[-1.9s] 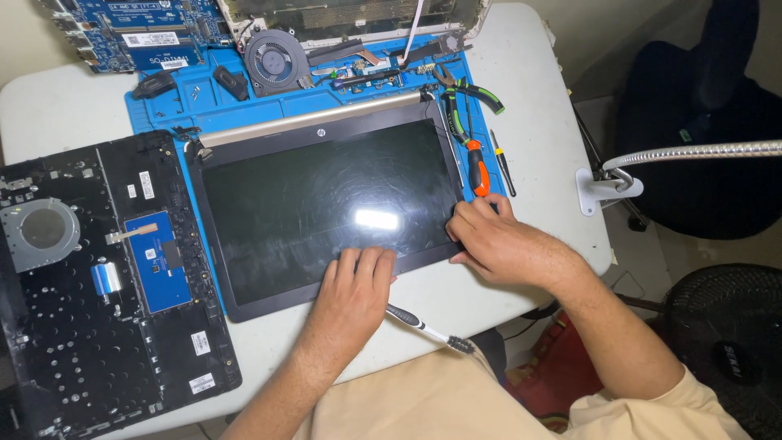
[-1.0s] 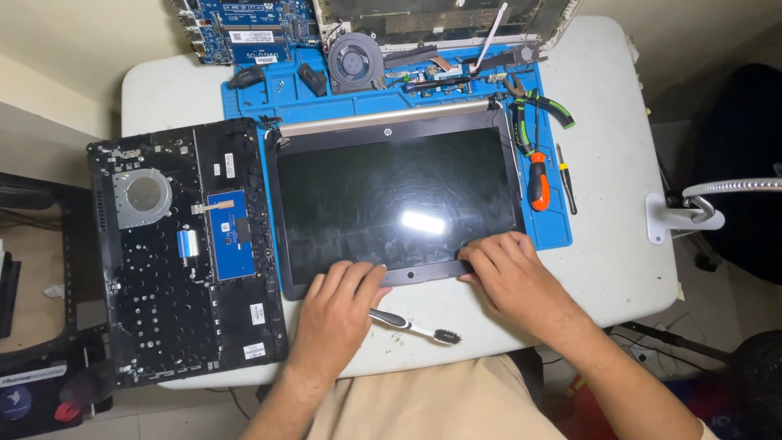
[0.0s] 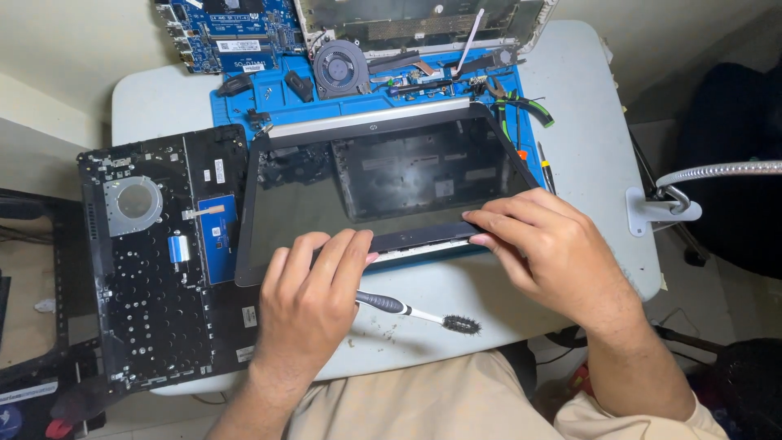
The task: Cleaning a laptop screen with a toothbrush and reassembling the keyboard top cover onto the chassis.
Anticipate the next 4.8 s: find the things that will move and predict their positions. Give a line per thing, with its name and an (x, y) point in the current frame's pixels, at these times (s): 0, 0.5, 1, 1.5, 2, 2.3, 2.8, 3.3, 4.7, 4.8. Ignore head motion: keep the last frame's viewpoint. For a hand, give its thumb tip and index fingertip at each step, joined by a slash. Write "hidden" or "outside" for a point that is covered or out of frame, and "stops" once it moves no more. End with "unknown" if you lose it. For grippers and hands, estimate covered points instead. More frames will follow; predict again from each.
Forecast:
HP laptop screen assembly: (385, 183) (385, 181) (377, 202) (373, 228) (346, 244) (344, 221) (343, 215) stops
white and gray toothbrush: (404, 309) (402, 309) (363, 343) (171, 337) (87, 304) (83, 244) (107, 220) stops
left hand: (373, 247)/(363, 238) (372, 248)/(362, 238) (353, 285)/(335, 251) (212, 294)/(249, 307) (171, 264)/(179, 255) (166, 213)/(186, 208) (179, 197)/(200, 196) (175, 199)/(189, 199) (180, 204)/(189, 210) (179, 202)/(189, 212)
right hand: (476, 235)/(467, 217) (523, 280)/(507, 174) (495, 217)/(475, 209) (480, 259)/(465, 258) (460, 319)/(461, 319) (444, 308)/(449, 318) (430, 322)/(433, 331) (425, 307)/(433, 317) (446, 290)/(445, 272) (449, 284)/(450, 270)

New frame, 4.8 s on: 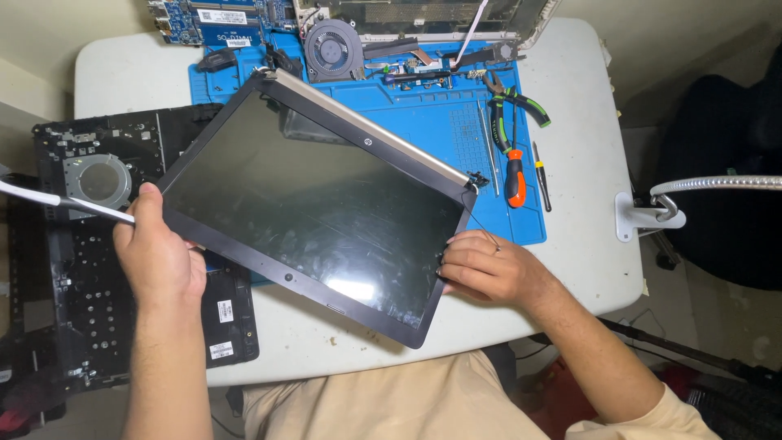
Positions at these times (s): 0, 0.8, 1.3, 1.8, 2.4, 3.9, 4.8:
HP laptop screen assembly: (328, 204) (328, 203) (329, 203) (339, 215) (360, 203) (381, 218) (383, 215)
white and gray toothbrush: (67, 203) (71, 203) (72, 204) outside (96, 346) (552, 374) (564, 380)
left hand: (149, 187)/(161, 198) (151, 187)/(160, 199) (153, 189)/(165, 195) (119, 209)/(162, 225) (197, 237)/(73, 223) (517, 277)/(516, 266) (546, 278)/(532, 268)
right hand: (438, 286)/(441, 271) (435, 278)/(438, 268) (439, 311)/(443, 275) (482, 317)/(482, 296) (508, 245)/(519, 233) (501, 287)/(525, 272) (509, 279)/(524, 267)

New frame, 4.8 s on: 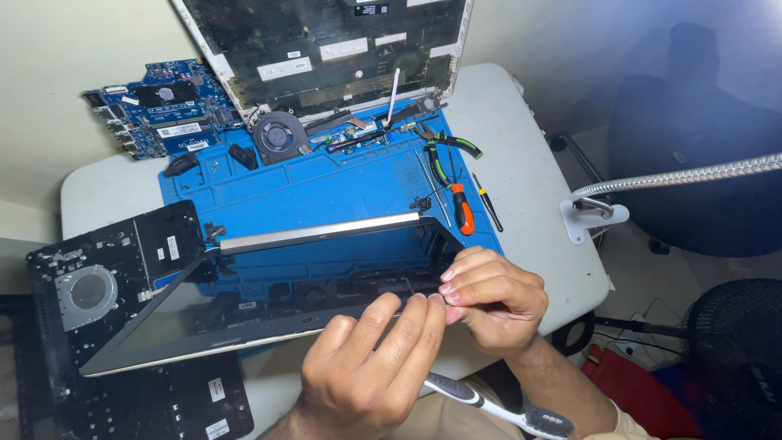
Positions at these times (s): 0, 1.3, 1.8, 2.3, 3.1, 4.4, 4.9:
HP laptop screen assembly: (309, 282) (302, 287) (304, 285) (298, 284) (294, 286) (289, 275) (295, 276)
white and gray toothbrush: (472, 398) (415, 404) (365, 398) (336, 399) (358, 412) (335, 388) (339, 393)
left hand: (441, 311)/(437, 303) (365, 328)/(377, 315) (331, 324)/(332, 314) (289, 338)/(303, 317) (324, 336)/(324, 316) (274, 335)/(296, 305) (282, 334)/(297, 310)
right hand: (439, 313)/(451, 299) (420, 305)/(399, 315) (407, 303)/(408, 305) (366, 318)/(353, 308) (377, 301)/(354, 313) (346, 295)/(330, 300) (332, 302)/(346, 292)

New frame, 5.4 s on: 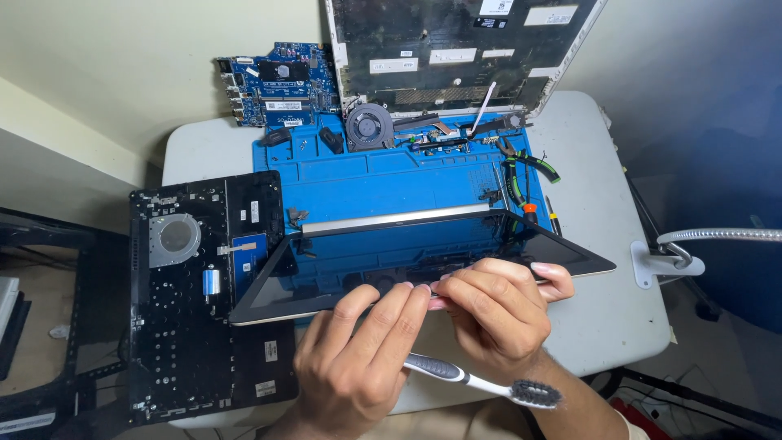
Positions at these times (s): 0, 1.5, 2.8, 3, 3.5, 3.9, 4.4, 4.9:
HP laptop screen assembly: (407, 254) (399, 259) (383, 265) (393, 262) (403, 250) (415, 245) (412, 276) (407, 296)
white and gray toothbrush: (457, 374) (318, 364) (228, 437) (234, 435) (413, 351) (429, 352) (439, 421) (261, 352)
left hand: (398, 318)/(422, 290) (309, 314)/(292, 287) (288, 318)/(265, 311) (273, 311)/(268, 312) (379, 285)/(381, 278) (385, 275)/(395, 272) (430, 342)/(420, 322) (279, 334)/(282, 331)
right hand: (452, 281)/(441, 290) (384, 297)/(380, 285) (418, 293)/(436, 284) (483, 279)/(497, 275) (536, 265)/(554, 258) (534, 256)/(543, 253) (507, 319)/(469, 304) (456, 374)/(447, 370)

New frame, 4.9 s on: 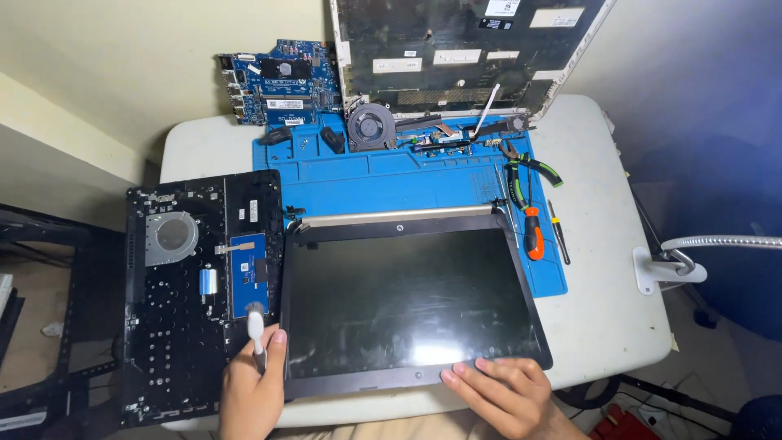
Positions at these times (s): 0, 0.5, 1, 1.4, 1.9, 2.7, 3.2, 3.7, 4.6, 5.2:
HP laptop screen assembly: (408, 297) (403, 250) (403, 249) (403, 250) (405, 247) (410, 250) (410, 250) (406, 250) stops
white and gray toothbrush: (259, 352) (287, 291) (308, 281) (303, 252) (389, 288) (459, 233) (463, 238) (408, 265) (316, 309) (281, 327)
left hand: (278, 334)/(281, 331) (286, 301)/(284, 283) (301, 302)/(292, 280) (287, 270)/(295, 253) (362, 306)/(389, 282) (435, 242)/(465, 229) (439, 246)/(467, 234) (380, 283)/(410, 265) (290, 319)/(319, 303) (267, 354)/(277, 328)
right hand: (457, 377)/(449, 373) (454, 317)/(439, 314) (455, 319)/(436, 314) (458, 324)/(433, 315) (460, 319)/(438, 316) (451, 323)/(441, 317) (452, 321)/(441, 317) (448, 330)/(441, 320) (441, 333)/(441, 319) (443, 336)/(442, 320)

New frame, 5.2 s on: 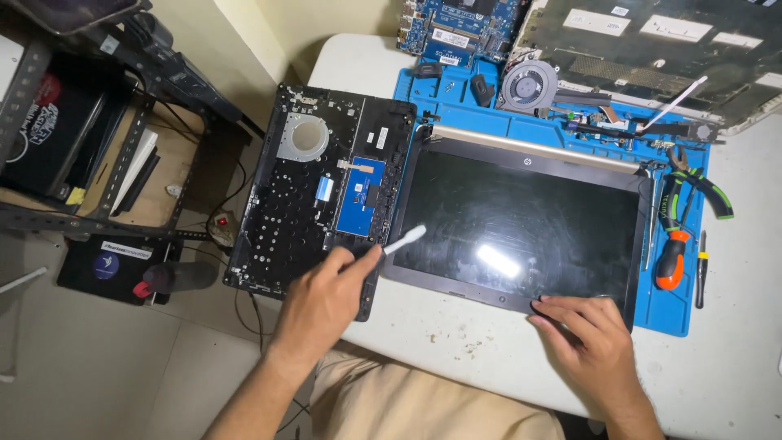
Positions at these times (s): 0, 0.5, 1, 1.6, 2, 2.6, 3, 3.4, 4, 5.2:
white and gray toothbrush: (380, 252) (376, 280) (359, 253) (365, 213) (382, 153) (463, 168) (434, 152) (475, 160) (433, 151) (410, 203)
left hand: (361, 271)/(376, 251) (355, 292)/(373, 277) (343, 258)/(356, 246) (347, 214)/(360, 207) (364, 161)/(375, 153) (451, 174)/(465, 164) (419, 161)/(434, 148) (458, 163)/(477, 153) (419, 157)/(435, 145) (400, 206)/(407, 205)

